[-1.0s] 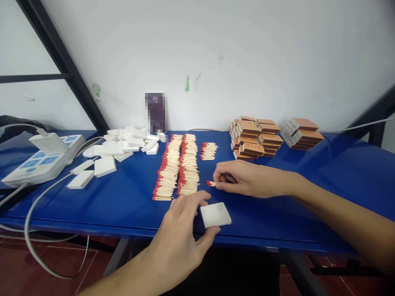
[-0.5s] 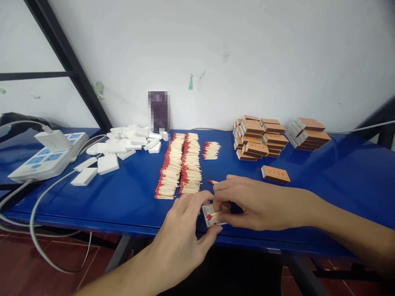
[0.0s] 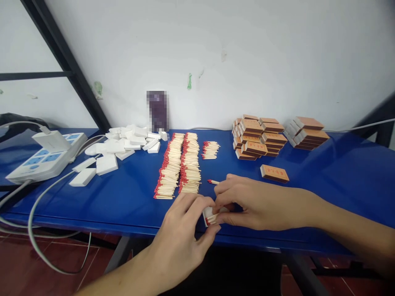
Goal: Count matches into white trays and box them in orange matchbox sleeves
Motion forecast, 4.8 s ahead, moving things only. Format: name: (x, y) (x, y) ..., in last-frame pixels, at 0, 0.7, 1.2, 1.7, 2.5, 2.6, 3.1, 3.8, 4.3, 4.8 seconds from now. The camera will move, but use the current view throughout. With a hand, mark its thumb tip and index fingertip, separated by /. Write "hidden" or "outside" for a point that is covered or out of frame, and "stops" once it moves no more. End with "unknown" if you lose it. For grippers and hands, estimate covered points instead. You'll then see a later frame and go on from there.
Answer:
bunch of red-tipped matches: (212, 218) (216, 218) (223, 220) (224, 220) (212, 223) (212, 223) (220, 221) (216, 219) (218, 220) (222, 221)
single red-tipped match: hidden (235, 284) hidden hidden hidden hidden (223, 194) hidden hidden hidden
left hand: (212, 221)/(218, 213) (214, 220)/(221, 214) (212, 223)/(226, 217) (214, 228)/(229, 211) (215, 226)/(223, 200) (215, 226)/(223, 198) (217, 226)/(222, 198) (216, 222)/(223, 212) (216, 223)/(223, 215) (215, 224)/(225, 217)
right hand: (217, 221)/(225, 228) (233, 219)/(234, 222) unknown

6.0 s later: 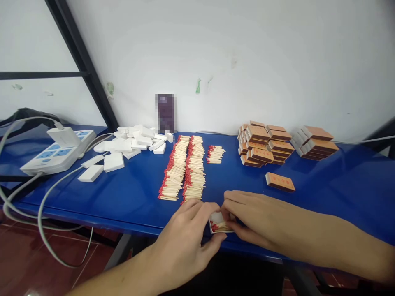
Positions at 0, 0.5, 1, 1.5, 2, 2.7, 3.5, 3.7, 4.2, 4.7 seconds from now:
left hand: (219, 233)/(225, 217) (220, 235)/(225, 226) (218, 233)/(223, 227) (221, 234)/(224, 229) (222, 233)/(222, 226) (222, 232)/(223, 225) (219, 228)/(221, 225) (219, 228)/(224, 220) (218, 227)/(228, 219) (220, 228)/(227, 221)
right hand: (230, 224)/(236, 232) (233, 219)/(236, 228) (228, 227)/(237, 235) (229, 225)/(235, 235) (230, 176)/(234, 184) (227, 170)/(221, 164) (231, 191)/(226, 195) (233, 195)/(230, 199) (224, 224)/(222, 213) (226, 216)/(224, 211)

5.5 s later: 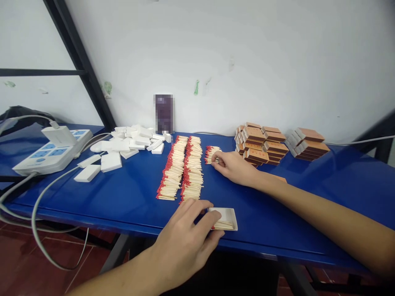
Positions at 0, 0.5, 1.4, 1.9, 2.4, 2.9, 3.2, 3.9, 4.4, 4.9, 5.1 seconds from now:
bunch of red-tipped matches: (211, 160) (212, 163) (215, 168) (215, 168) (215, 168) (215, 168) (215, 168) (215, 168) (216, 168) (218, 177) (219, 177)
right hand: (214, 164)/(213, 165) (216, 165)/(216, 169) (217, 162)/(215, 165) (216, 162)/(217, 166) (215, 160)/(213, 163) (215, 158)/(213, 161) (215, 159)/(213, 163) (215, 157)/(213, 161) (216, 164)/(217, 169) (218, 177)/(221, 179) (218, 179)/(218, 177)

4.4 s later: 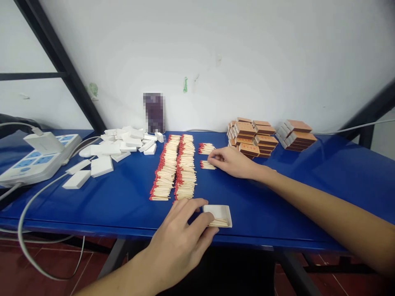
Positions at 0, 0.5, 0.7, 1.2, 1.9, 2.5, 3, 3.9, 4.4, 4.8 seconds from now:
bunch of red-tipped matches: (209, 165) (211, 174) (212, 175) (215, 177) (219, 178) (219, 181) (212, 214) (219, 222) stops
left hand: (212, 224)/(215, 220) (212, 224)/(216, 220) (211, 225)/(216, 221) (211, 225)/(214, 222) (212, 225)/(214, 223) (209, 219)/(212, 203) (210, 222)/(213, 205) (215, 229)/(218, 217) (214, 229)/(219, 220) (212, 227)/(221, 211)
right hand: (209, 161)/(210, 166) (211, 175)/(214, 176) (211, 177)/(211, 174) (212, 179)/(213, 180) (216, 181)/(220, 182) (217, 189)/(219, 190) (213, 215)/(219, 220) (218, 197)/(216, 191) (218, 186)/(220, 184) (220, 193)/(227, 193)

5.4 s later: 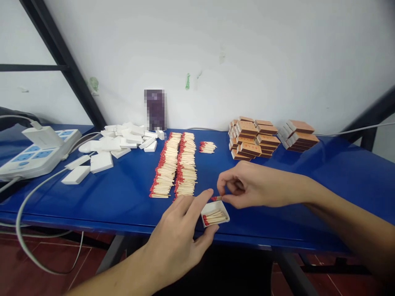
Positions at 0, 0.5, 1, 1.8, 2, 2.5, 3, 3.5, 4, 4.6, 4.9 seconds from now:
white matchbox tray: (215, 214) (215, 214) (216, 213) (221, 222) stops
bunch of red-tipped matches: (215, 218) (215, 216) (216, 219) (222, 222) stops
small bunch of red-tipped matches: hidden hidden hidden (206, 152) (205, 154) (206, 157) (207, 156) (207, 158) stops
left hand: (210, 222)/(215, 191) (211, 222)/(216, 206) (210, 222)/(220, 213) (217, 230)/(219, 221) stops
right hand: (225, 201)/(226, 202) (220, 203)/(226, 203) (218, 209)/(223, 208) (210, 153)/(208, 155) (210, 155)/(209, 158) (212, 159)/(210, 162) (209, 159)/(208, 163) (210, 158)/(207, 161) (208, 158)/(206, 160) (207, 153)/(205, 155) (208, 154)/(205, 157)

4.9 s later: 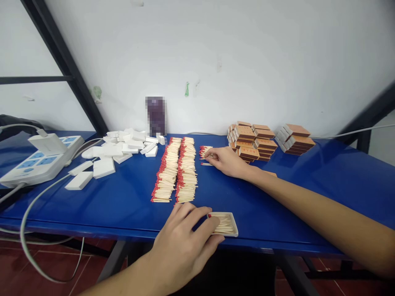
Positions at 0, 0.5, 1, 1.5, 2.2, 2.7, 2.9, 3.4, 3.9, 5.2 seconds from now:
right hand: (208, 158)/(205, 161) (212, 160)/(202, 162) (209, 160)/(206, 163) (209, 156)/(208, 159) (214, 158)/(214, 161) (211, 159)/(212, 163) (211, 157)/(211, 160) (210, 156)/(209, 160) stops

